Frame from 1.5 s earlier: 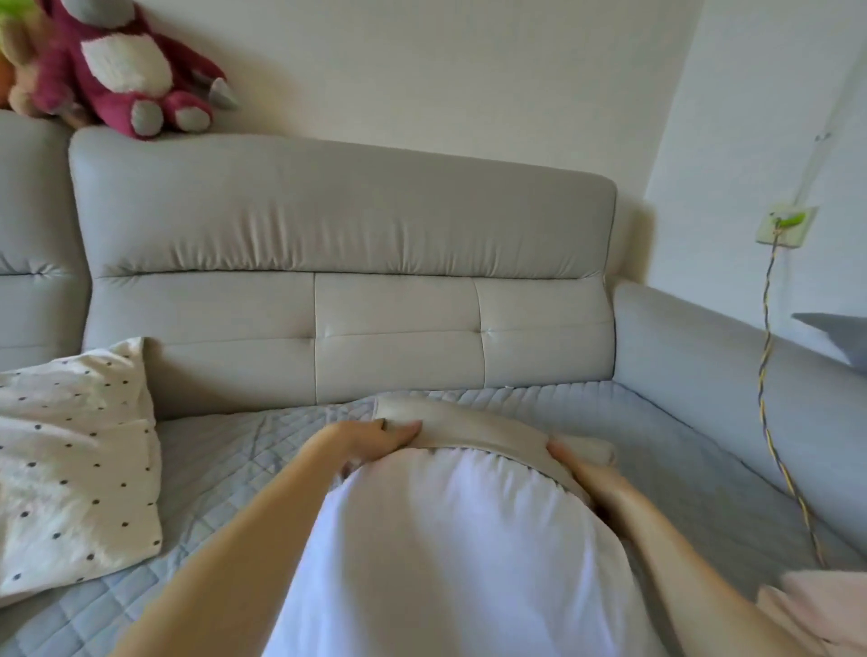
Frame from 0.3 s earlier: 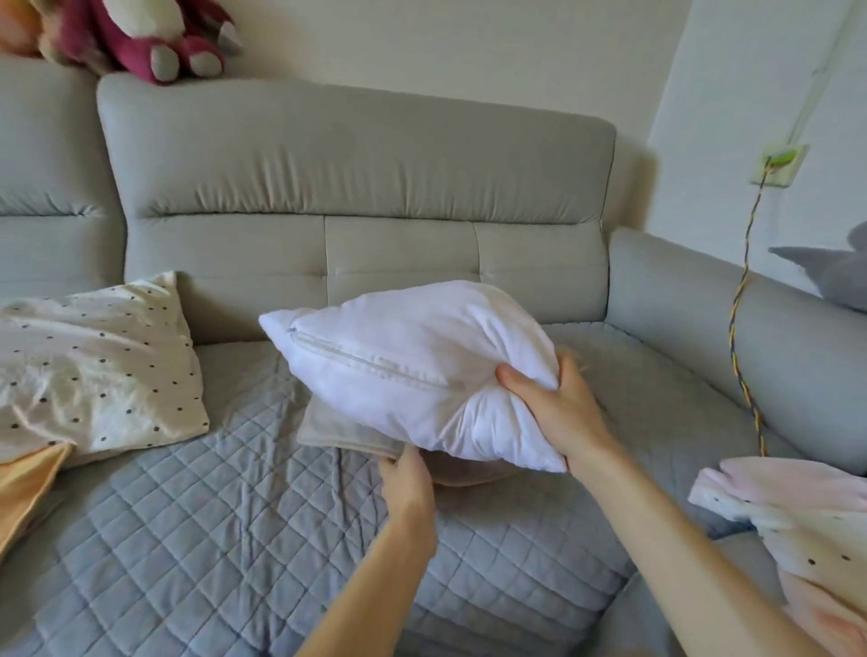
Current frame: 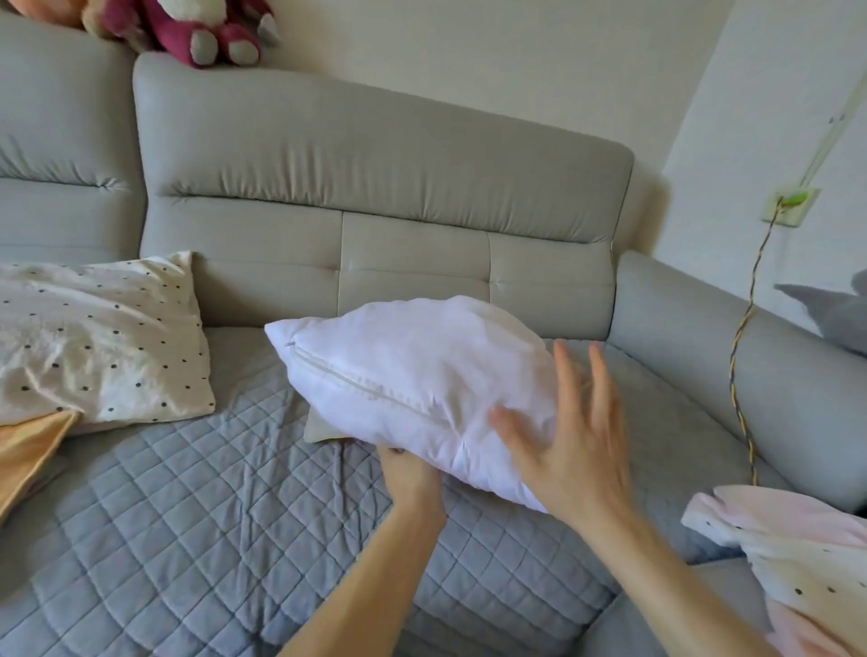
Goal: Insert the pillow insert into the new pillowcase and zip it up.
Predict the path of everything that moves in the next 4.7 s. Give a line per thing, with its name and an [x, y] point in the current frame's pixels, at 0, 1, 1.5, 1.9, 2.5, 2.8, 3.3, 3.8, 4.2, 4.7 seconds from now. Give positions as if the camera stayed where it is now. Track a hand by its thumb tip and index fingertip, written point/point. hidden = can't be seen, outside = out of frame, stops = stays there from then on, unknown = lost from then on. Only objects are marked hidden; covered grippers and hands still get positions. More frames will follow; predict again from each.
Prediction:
white pillow insert: [433, 389] [458, 297] [456, 281] [457, 295] [418, 302] [408, 315] [344, 334] [432, 338] [497, 336] [604, 304]
beige and orange pillowcase: [345, 433] [412, 422] [437, 407] [434, 419] [452, 425] [454, 438] [424, 441] [453, 469] [456, 478] [517, 449]
left hand: [426, 427]/[415, 421] [353, 431]/[361, 445] [474, 400]/[484, 388] [474, 404]/[476, 385] [476, 393]/[472, 397] [458, 401]/[460, 406] [392, 382]/[381, 401] [360, 378]/[373, 372] [458, 343]/[438, 335] [560, 325]/[549, 314]
right hand: [491, 412]/[557, 342] [505, 334]/[532, 285] [512, 320]/[529, 273] [494, 386]/[518, 284] [432, 360]/[469, 306] [459, 386]/[451, 329] [399, 391]/[388, 401] [496, 425]/[516, 438] [547, 463]/[554, 477] [598, 210]/[632, 169]

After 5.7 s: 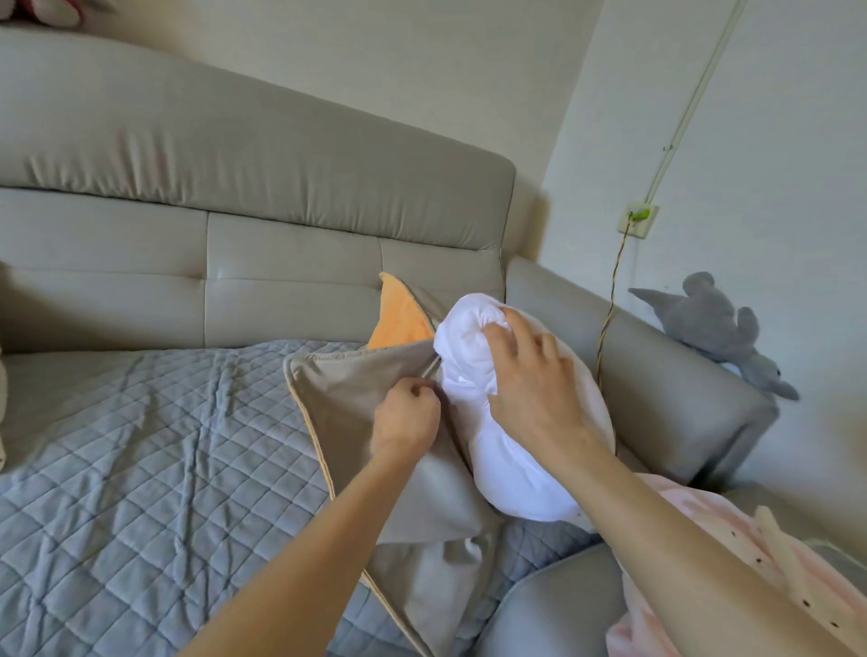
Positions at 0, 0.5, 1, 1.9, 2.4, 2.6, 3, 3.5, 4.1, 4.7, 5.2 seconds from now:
white pillow insert: [515, 413] [547, 416] [537, 424] [418, 445] [374, 471] [385, 489] [324, 448] [346, 329] [337, 369] [323, 371] [344, 400]
beige and orange pillowcase: [400, 461] [417, 453] [407, 458] [295, 492] [264, 504] [263, 478] [249, 481] [315, 422] [300, 473] [291, 485] [257, 480]
left hand: [426, 391]/[440, 387] [481, 377]/[465, 383] [463, 395]/[455, 405] [327, 405]/[290, 416] [280, 399]/[255, 425] [313, 421]/[292, 440] [257, 396]/[234, 422] [333, 389]/[314, 390] [315, 405]/[300, 448] [302, 402]/[288, 434] [274, 436]/[261, 450]
right hand: [506, 398]/[495, 328] [552, 377]/[557, 337] [541, 382]/[549, 337] [313, 453]/[299, 421] [319, 452]/[305, 368] [300, 446]/[287, 434] [292, 446]/[303, 388] [356, 368]/[359, 312] [354, 366]/[353, 342] [334, 375]/[325, 347] [271, 461]/[265, 444]

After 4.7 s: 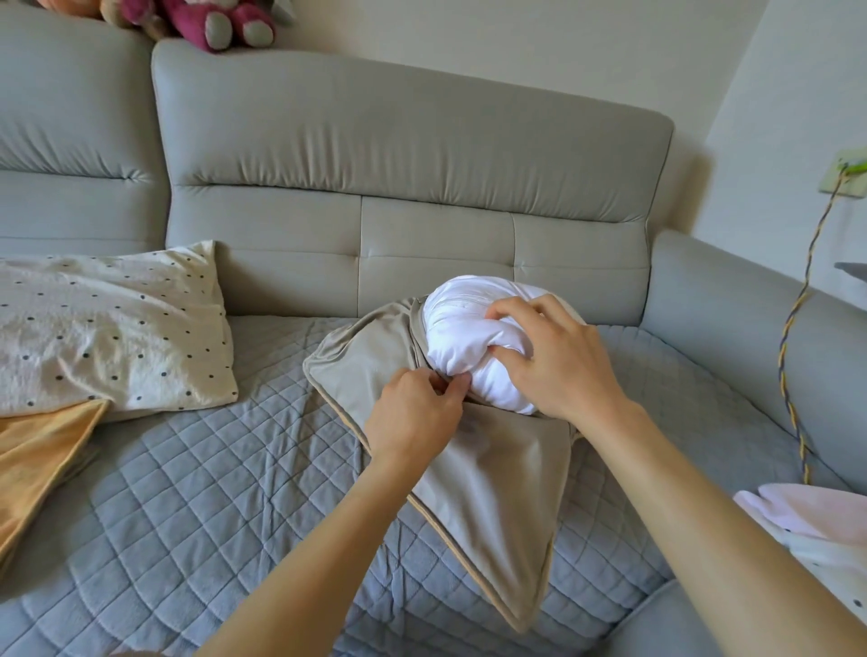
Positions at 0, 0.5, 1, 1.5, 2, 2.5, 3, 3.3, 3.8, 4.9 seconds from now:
white pillow insert: [485, 339] [499, 369] [451, 380] [450, 379] [490, 380] [465, 339] [492, 345] [465, 321] [500, 342] [501, 378]
beige and orange pillowcase: [454, 440] [435, 430] [425, 443] [447, 423] [444, 408] [448, 385] [518, 411] [495, 392] [507, 411] [512, 473]
left hand: [464, 366]/[449, 395] [449, 393]/[438, 404] [397, 372]/[377, 404] [398, 381]/[377, 400] [459, 557]/[450, 429] [351, 448]/[355, 426] [374, 362]/[371, 328] [468, 383]/[416, 349] [480, 429]/[414, 432] [413, 534]/[370, 496]
right hand: [495, 343]/[487, 316] [435, 417]/[427, 402] [441, 409]/[422, 380] [435, 385]/[424, 370] [558, 386]/[554, 391] [594, 398]/[600, 426] [531, 505]/[562, 539] [602, 339]/[613, 336] [611, 418]/[640, 422] [657, 513]/[681, 523]

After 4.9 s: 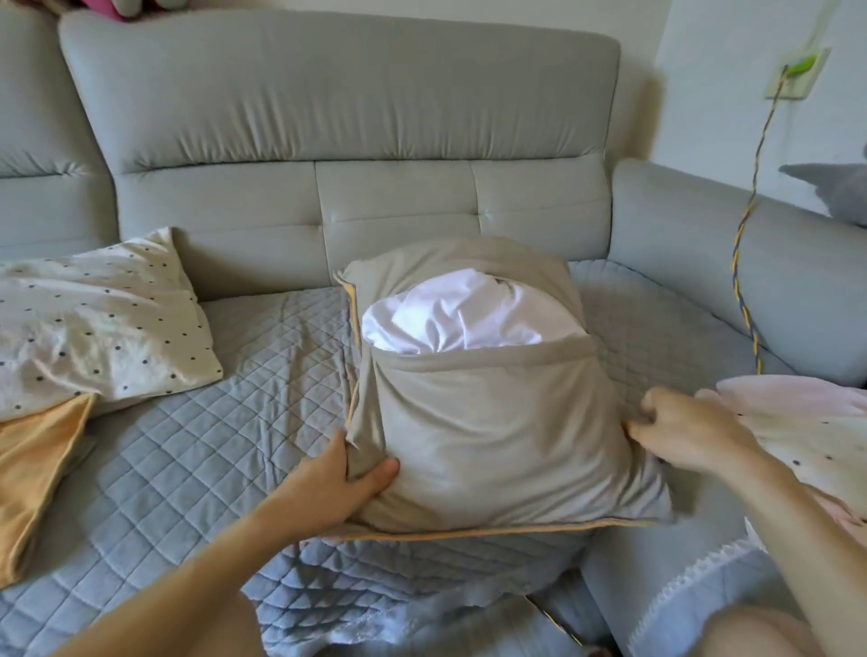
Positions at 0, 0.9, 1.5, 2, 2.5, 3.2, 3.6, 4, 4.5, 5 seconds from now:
white pillow insert: [467, 316] [442, 312] [454, 312] [458, 310] [486, 296] [395, 336] [432, 329] [435, 324] [440, 316] [442, 388]
beige and orange pillowcase: [488, 400] [452, 388] [466, 393] [461, 388] [459, 391] [482, 360] [475, 371] [479, 352] [457, 371] [442, 401]
left hand: [401, 463]/[361, 441] [414, 317]/[402, 301] [404, 288]/[400, 284] [378, 249]/[376, 249] [405, 216]/[399, 218] [344, 261]/[350, 262] [318, 285]/[338, 272] [317, 289]/[320, 284] [378, 307]/[393, 293] [344, 401]/[360, 388]
right hand: [620, 414]/[643, 420] [432, 318]/[459, 316] [419, 315]/[410, 309] [409, 337]/[399, 311] [374, 252]/[374, 252] [312, 351]/[309, 328] [320, 331]/[314, 319] unknown

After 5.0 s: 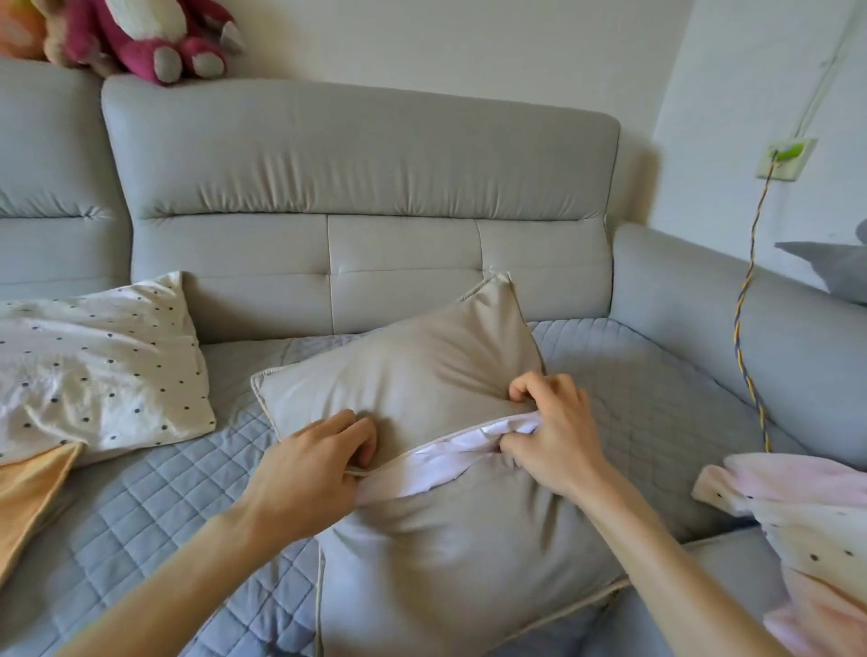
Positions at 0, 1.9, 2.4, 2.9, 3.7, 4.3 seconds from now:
white pillow insert: [440, 461] [362, 396] [335, 390] [334, 382] [419, 382] [478, 359]
beige and orange pillowcase: [440, 474] [406, 425] [385, 391] [375, 386] [385, 434] [433, 433]
left hand: [338, 471]/[356, 458] [381, 277]/[389, 280] [366, 272]/[372, 274] [364, 285]/[368, 287] [396, 364]/[385, 331] [352, 413]/[325, 429]
right hand: [505, 438]/[508, 401] [373, 313]/[371, 332] [335, 338]/[353, 305] [360, 318]/[362, 314] [430, 396]/[421, 347] [521, 335]/[513, 326]

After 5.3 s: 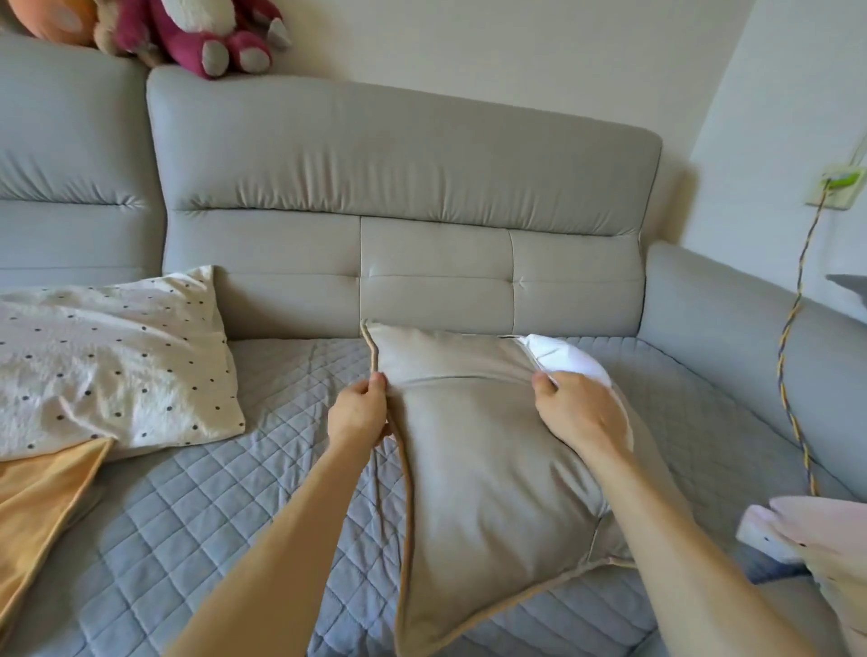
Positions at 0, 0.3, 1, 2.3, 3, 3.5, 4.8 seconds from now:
white pillow insert: [569, 363] [563, 365] [548, 413] [547, 441] [529, 376] [543, 377] [529, 400]
beige and orange pillowcase: [501, 467] [500, 474] [495, 483] [500, 474] [521, 460] [519, 475] [516, 475]
left hand: [372, 370]/[385, 395] [433, 392]/[394, 423] [426, 435]/[361, 436] [501, 366]/[520, 351] [407, 337]/[418, 326] [527, 357]/[534, 343] [471, 401]/[470, 401]
right hand: [550, 371]/[542, 391] [517, 360]/[523, 357] [589, 365]/[586, 358] [605, 488]/[628, 480] [652, 396]/[653, 378] [620, 384]/[610, 376] [606, 435]/[604, 463]

